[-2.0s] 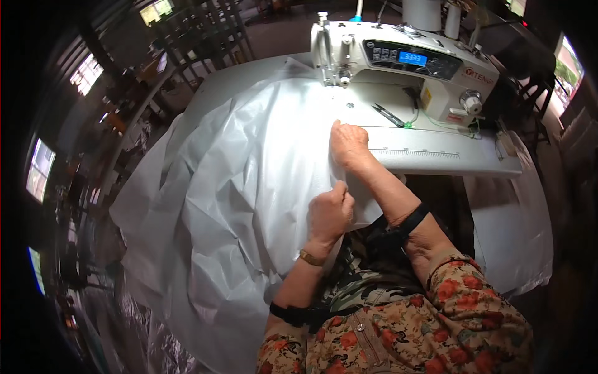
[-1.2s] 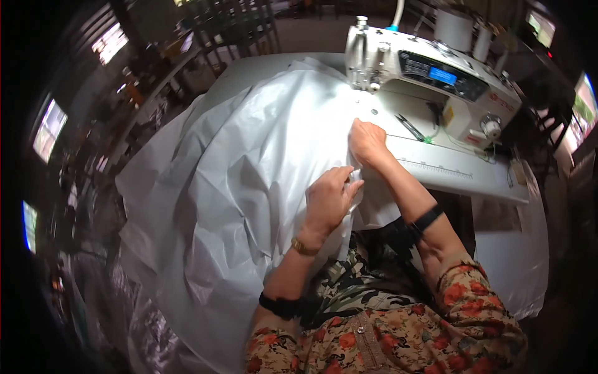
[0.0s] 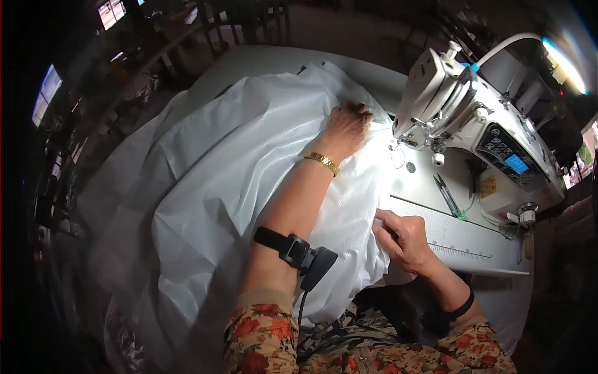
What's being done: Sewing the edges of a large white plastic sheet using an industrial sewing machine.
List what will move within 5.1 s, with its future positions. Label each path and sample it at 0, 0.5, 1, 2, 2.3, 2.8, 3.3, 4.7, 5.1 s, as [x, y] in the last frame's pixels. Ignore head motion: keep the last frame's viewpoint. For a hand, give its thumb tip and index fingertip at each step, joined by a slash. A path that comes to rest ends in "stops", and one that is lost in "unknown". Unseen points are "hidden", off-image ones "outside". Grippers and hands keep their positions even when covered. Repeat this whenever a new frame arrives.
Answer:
large white plastic sheet: [238, 178] [250, 179] [247, 183] [261, 180] [263, 190] [259, 195] [240, 205] [231, 209] [232, 208]
black thread snips with green cord: [448, 196] [448, 196] [448, 196] [448, 196] [448, 196] [448, 196] [448, 196] [387, 159] [386, 164]
left hand: [366, 126]/[369, 120] [372, 125]/[377, 111] [377, 132]/[390, 130] [389, 151]/[388, 143] [383, 178]/[372, 171] [362, 162]/[364, 156] [344, 152]/[348, 138] [361, 163]/[359, 156] [360, 164]/[358, 156]
right hand: [376, 229]/[373, 215] [378, 232]/[374, 218] [380, 230]/[376, 216] [370, 230]/[372, 220] [366, 232]/[371, 224] [362, 227]/[363, 222] [364, 219]/[358, 201] [384, 170]/[383, 165] [377, 165]/[381, 166]

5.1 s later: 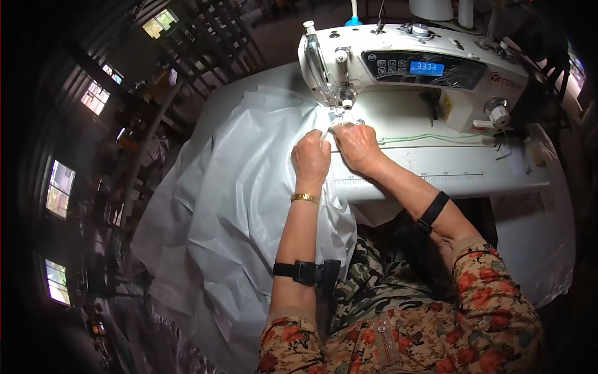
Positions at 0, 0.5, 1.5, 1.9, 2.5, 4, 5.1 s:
large white plastic sheet: [238, 206] [240, 214] [246, 220] [247, 221] [252, 235] [253, 217] [259, 225]
black thread snips with green cord: [337, 131] [391, 141] stops
left hand: [321, 140]/[320, 136] [336, 187]/[335, 180] [311, 131]/[319, 118] [326, 130]/[323, 126] [360, 176]/[357, 162] [343, 170]/[335, 144] [331, 250]/[335, 234]
right hand: [337, 136]/[343, 135] [346, 159]/[339, 151] [367, 187]/[349, 179] [369, 189]/[351, 183] [352, 143]/[347, 138] [343, 142]/[342, 131] [341, 155]/[346, 143]

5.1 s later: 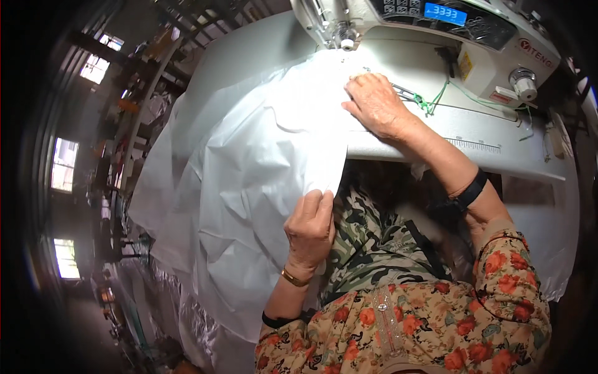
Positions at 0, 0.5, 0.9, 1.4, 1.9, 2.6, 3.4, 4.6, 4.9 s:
large white plastic sheet: [248, 178] [244, 162] [245, 164] [247, 174] [240, 154] [244, 180] [243, 205] [241, 213] [264, 199]
left hand: [325, 209]/[330, 191] [330, 156]/[330, 157] [337, 105]/[335, 109] [346, 175]/[347, 162] [313, 149]/[317, 143] [342, 223]/[323, 202] [180, 255]/[175, 256] [192, 347]/[164, 330] [163, 310]/[158, 288]
right hand: [345, 104]/[351, 91] [346, 105]/[350, 89] [349, 99]/[348, 92] [361, 92]/[353, 84] [347, 100]/[344, 91] [371, 142]/[367, 122] [342, 299]/[351, 302] [280, 225]/[274, 219] [296, 294]/[281, 289]

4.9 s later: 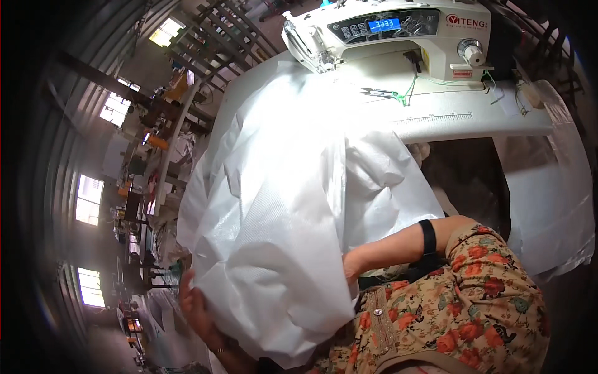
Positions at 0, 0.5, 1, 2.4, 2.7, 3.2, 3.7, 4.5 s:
large white plastic sheet: [285, 192] [284, 204] [282, 207] [283, 200] [285, 202] [280, 216] [280, 210] [297, 210]
left hand: [195, 289]/[193, 272] [262, 266]/[259, 262] [330, 297]/[297, 305] [262, 256]/[264, 248] [239, 242]/[242, 235] [237, 229]/[240, 231] [276, 251]/[274, 252] [354, 261]/[358, 264]
right hand: [318, 275]/[304, 274] [369, 182]/[363, 196] [295, 245]/[287, 245] [333, 203]/[334, 197] [319, 191]/[319, 190] [324, 178]/[319, 166] [355, 265]/[363, 258] [359, 303]/[365, 295]

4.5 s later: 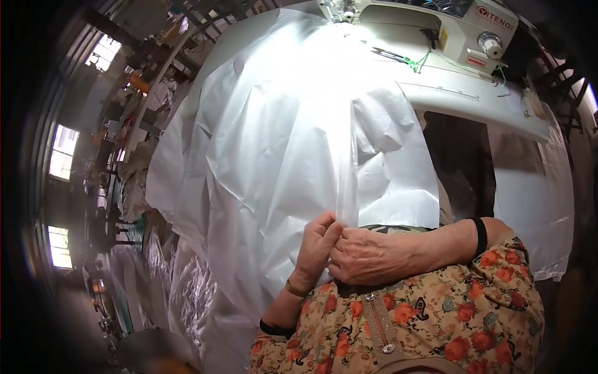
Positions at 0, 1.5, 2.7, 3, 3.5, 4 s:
large white plastic sheet: [285, 154] [264, 184] [251, 160] [250, 174] [253, 192] [248, 192]
left hand: [341, 222]/[345, 226] [348, 222]/[349, 223] [336, 231]/[337, 229] [329, 231]/[330, 227] [322, 236]/[318, 211] [324, 215]/[319, 214]
right hand: [343, 270]/[350, 262] [355, 269]/[364, 263] [358, 72]/[363, 82] [341, 106]/[342, 102] [332, 202]/[319, 192] [329, 201]/[331, 191]

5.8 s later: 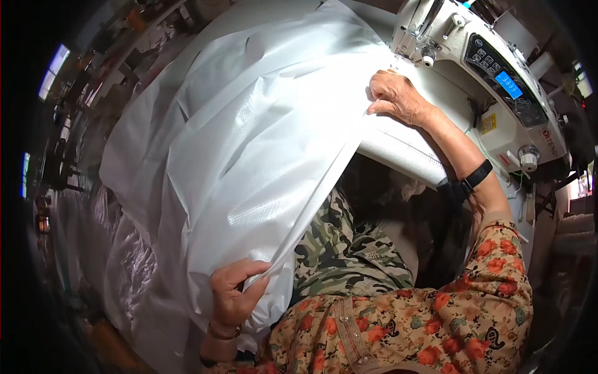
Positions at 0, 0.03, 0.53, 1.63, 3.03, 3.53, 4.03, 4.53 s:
large white plastic sheet: [243, 154] [244, 154] [247, 158] [253, 150] [257, 105] [271, 120] [276, 117] [267, 116]
left hand: [266, 278]/[268, 266] [266, 278]/[267, 266] [284, 286]/[290, 270] [337, 249]/[329, 254] [307, 216]/[318, 207] [340, 239]/[346, 228] [345, 216]/[350, 210] [375, 153]/[367, 156]
right hand: [367, 116]/[384, 99] [368, 115]/[385, 97] [367, 96]/[378, 83] [374, 108]/[391, 89] [274, 182]/[265, 172] [398, 107]/[401, 101] [384, 107]/[390, 94] [385, 116]/[392, 94]

